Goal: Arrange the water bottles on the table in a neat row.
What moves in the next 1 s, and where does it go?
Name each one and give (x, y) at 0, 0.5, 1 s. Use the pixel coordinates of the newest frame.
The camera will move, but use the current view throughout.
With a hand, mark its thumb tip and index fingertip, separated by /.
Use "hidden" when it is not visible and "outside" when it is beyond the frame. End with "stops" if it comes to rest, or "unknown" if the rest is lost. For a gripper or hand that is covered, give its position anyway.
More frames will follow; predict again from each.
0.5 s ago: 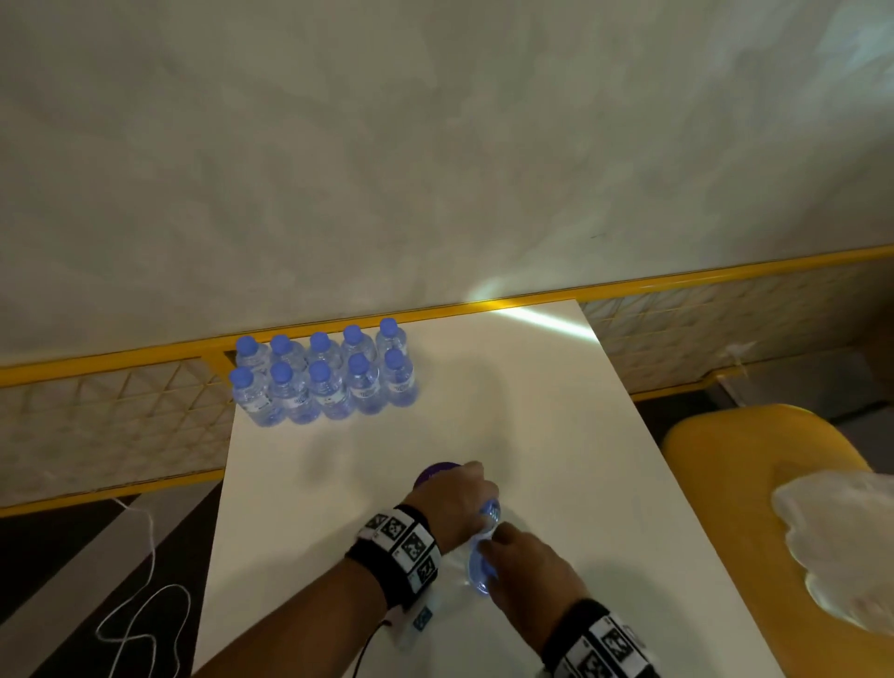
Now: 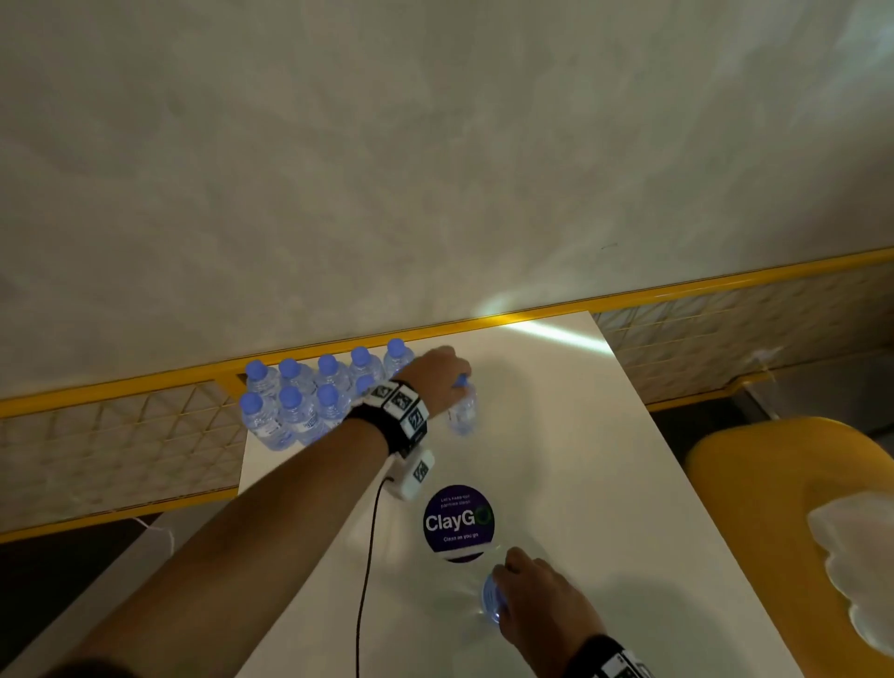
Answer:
small water bottle with blue cap: (461, 408) (436, 377) (431, 367)
small water bottle with blue cap: (494, 597) (479, 531) (440, 392)
left hand: (464, 384)/(462, 379) (433, 349)/(432, 352) (431, 346)/(426, 351)
right hand: (497, 594)/(495, 581) (480, 524)/(485, 521) (442, 375)/(443, 367)

